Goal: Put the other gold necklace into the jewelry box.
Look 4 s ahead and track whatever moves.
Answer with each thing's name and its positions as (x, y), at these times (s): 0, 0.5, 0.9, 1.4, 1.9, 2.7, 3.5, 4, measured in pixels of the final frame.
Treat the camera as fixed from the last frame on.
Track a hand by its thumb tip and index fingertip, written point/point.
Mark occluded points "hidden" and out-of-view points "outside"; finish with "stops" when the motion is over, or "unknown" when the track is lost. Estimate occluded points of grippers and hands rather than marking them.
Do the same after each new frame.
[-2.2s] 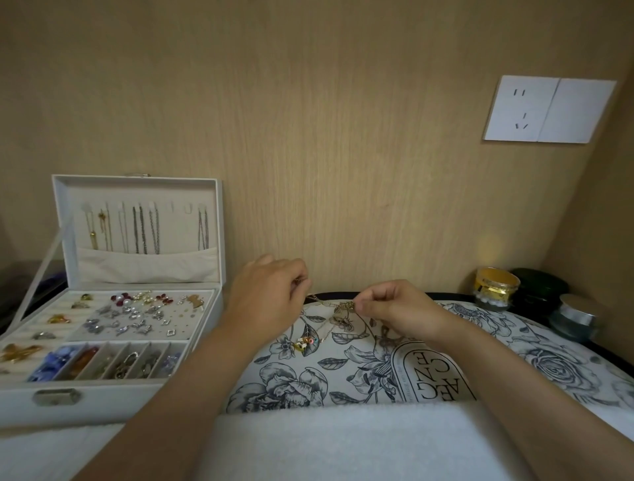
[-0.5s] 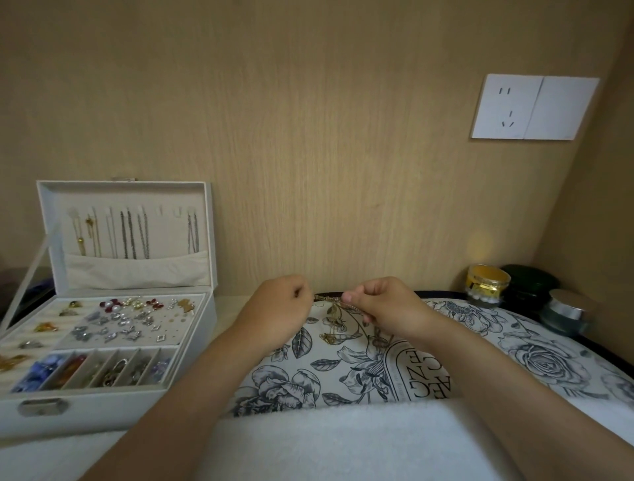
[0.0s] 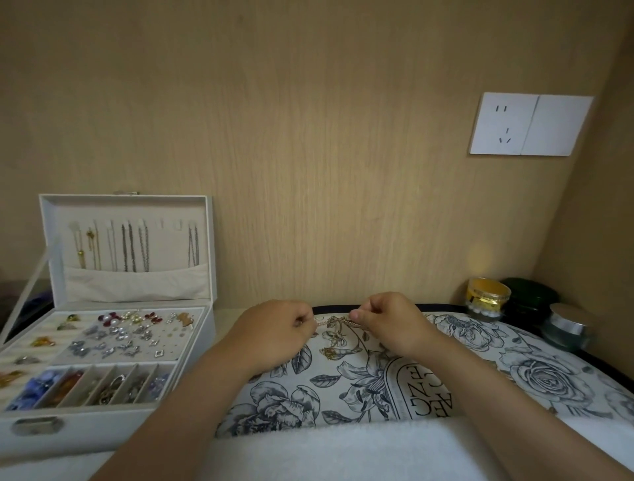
gold necklace with colorful beads: (331, 352) (327, 357) (309, 362) (286, 368) (288, 367) (328, 360) stops
left hand: (315, 317)/(311, 336) (328, 307)/(325, 317) (326, 316)/(323, 334) (323, 312)/(328, 331) (326, 316)/(326, 319) (326, 321)/(325, 324) (333, 329)/(335, 320) (336, 320)/(342, 321)
right hand: (350, 309)/(358, 323) (340, 313)/(333, 315) (336, 313)/(332, 313) (335, 327)/(332, 326) (334, 321)/(329, 326) (330, 331)/(333, 331) (334, 330)/(336, 331) (337, 307)/(339, 325)

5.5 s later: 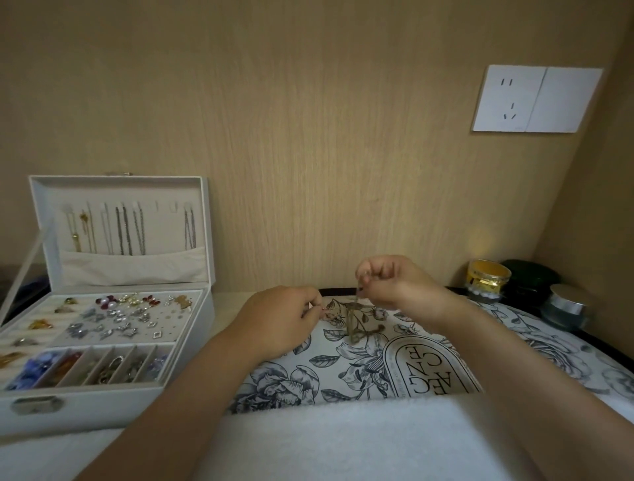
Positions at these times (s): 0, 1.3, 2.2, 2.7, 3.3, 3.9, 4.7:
thin gold chain necklace: (353, 317) (347, 309) (353, 330) (350, 329) (341, 309) (344, 307) (347, 305)
left hand: (322, 305)/(325, 313) (338, 317)/(341, 291) (338, 329)/(339, 325) (347, 328)/(349, 324) (313, 296)/(315, 302) (296, 276)/(295, 284) (348, 325)/(352, 312)
right hand: (363, 292)/(363, 290) (379, 286)/(369, 281) (391, 301)/(402, 309) (350, 320)/(349, 322) (353, 290)/(350, 300) (352, 291)/(349, 297) (348, 279)/(344, 283)

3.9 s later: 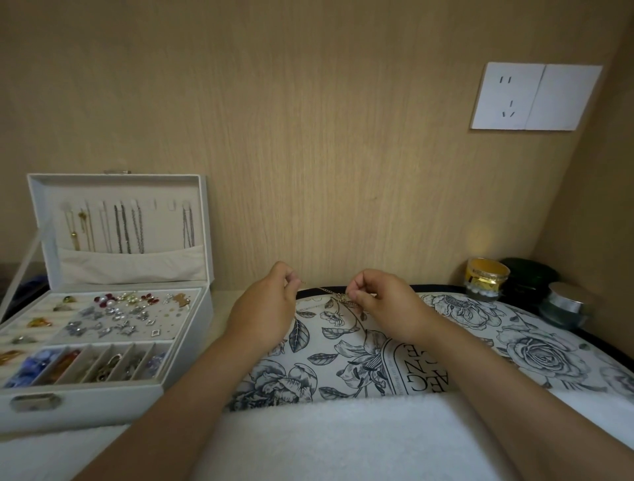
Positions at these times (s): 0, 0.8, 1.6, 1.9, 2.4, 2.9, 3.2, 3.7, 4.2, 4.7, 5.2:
thin gold chain necklace: (343, 305) (345, 304) (335, 301) (336, 310) (336, 314) (337, 316) (337, 314) (335, 315) (334, 316) (333, 315) (335, 324)
left hand: (295, 275)/(294, 283) (346, 323)/(350, 310) (321, 290)/(331, 300) (323, 296)/(332, 308) (325, 299)/(334, 316) (323, 304)/(327, 306) (331, 299)/(337, 302) (325, 295)/(329, 304) (327, 302)/(328, 308) (326, 298)/(329, 306) (331, 315)/(332, 319)
right hand: (351, 290)/(347, 296) (346, 277)/(343, 281) (365, 274)/(346, 276) (346, 298)/(340, 295) (334, 306)/(334, 305) (340, 301)/(339, 306) (339, 298)/(336, 305) (337, 297)/(339, 306) (330, 304)/(331, 310) (332, 296)/(328, 299) (331, 306)/(333, 314)

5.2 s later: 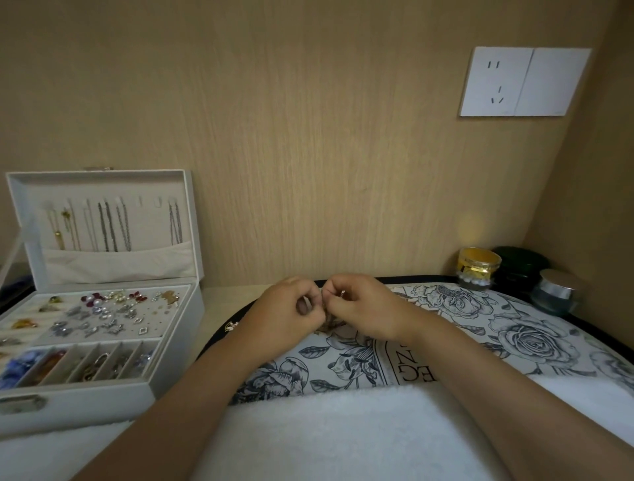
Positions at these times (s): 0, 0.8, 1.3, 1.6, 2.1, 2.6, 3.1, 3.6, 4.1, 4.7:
thin gold chain necklace: (326, 317) (324, 324) (326, 323) (325, 316) (322, 312) (309, 291) (317, 312) (284, 312) (320, 291) (337, 325)
gold necklace with colorful beads: (231, 326) (231, 326) (231, 326) (231, 326) hidden hidden hidden hidden hidden (287, 331)
left hand: (322, 308)/(322, 312) (323, 312)/(325, 315) (322, 313)/(324, 318) (317, 297)/(320, 305) (303, 289)/(312, 298) (271, 283)/(271, 288) (269, 273)/(270, 291) (270, 282)/(273, 260) (268, 315)/(277, 259) (266, 311)/(270, 279)
right hand: (322, 299)/(323, 307) (325, 312)/(326, 314) (323, 302)/(329, 316) (323, 294)/(329, 312) (329, 284)/(335, 303) (320, 291)/(317, 293) (330, 270)/(331, 290) (301, 323)/(311, 326) (364, 236)/(364, 258) (377, 256)/(379, 278)

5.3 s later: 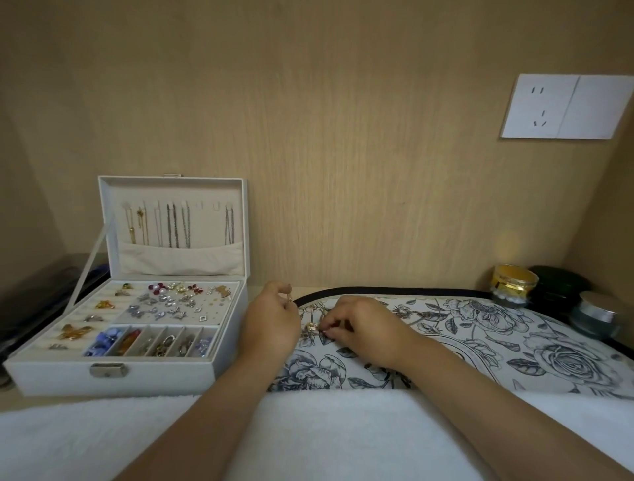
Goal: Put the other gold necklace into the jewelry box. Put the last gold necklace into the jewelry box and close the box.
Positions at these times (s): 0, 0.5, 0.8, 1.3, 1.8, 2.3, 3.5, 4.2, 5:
thin gold chain necklace: hidden hidden hidden (341, 298) (376, 310) (360, 302) (252, 227) (202, 241) (187, 239)
gold necklace with colorful beads: (312, 327) (326, 328) (329, 328) (306, 289) (308, 314) (310, 336) stops
left hand: (287, 297)/(289, 284) (305, 312)/(307, 293) (328, 318)/(328, 319) (287, 274)/(299, 277) (299, 269)/(302, 282) (344, 304)/(347, 286) (222, 178)/(225, 185) (189, 198)/(173, 222) (193, 212)/(200, 221)
right hand: (325, 329)/(317, 326) (337, 331)/(332, 320) (342, 330)/(341, 332) (359, 295)/(358, 303) (382, 272)/(378, 290) (363, 281)/(363, 291) (242, 178)/(242, 188) (205, 192)/(215, 200) (196, 223)/(193, 243)

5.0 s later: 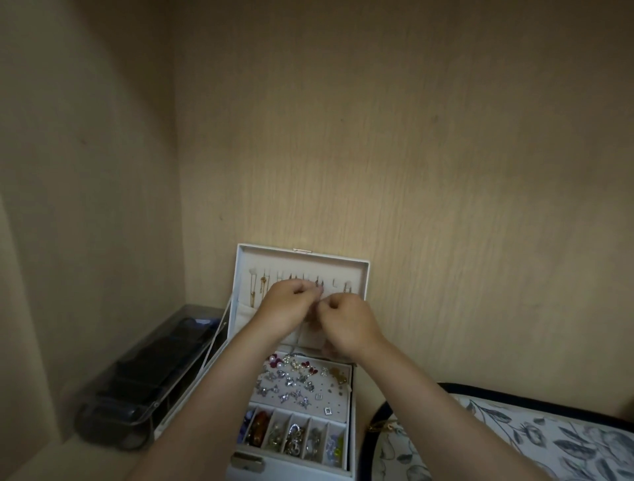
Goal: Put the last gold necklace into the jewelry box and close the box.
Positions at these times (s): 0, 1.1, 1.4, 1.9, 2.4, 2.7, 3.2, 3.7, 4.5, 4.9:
thin gold chain necklace: (310, 315) (319, 310) (317, 310) (315, 310) (318, 296) stops
gold necklace with colorful beads: (382, 426) (382, 426) (382, 426) (382, 426) (382, 426) (382, 426) (398, 427) (414, 434) (422, 436) (432, 435)
left hand: (320, 290)/(326, 300) (321, 317)/(323, 316) (308, 309)/(310, 308) (310, 325)/(309, 317) (306, 321)/(309, 309) (364, 336)/(369, 327) (412, 429)/(410, 424) (398, 413)/(403, 399) (427, 369)/(428, 383) (403, 333)/(409, 346)
right hand: (321, 301)/(315, 320) (311, 333)/(315, 344) (317, 308)/(318, 323) (314, 299)/(310, 297) (323, 322)/(310, 317) (378, 364)/(368, 358) (425, 448)/(422, 444) (414, 403)/(409, 399) (435, 369)/(424, 378) (420, 359)/(412, 368)

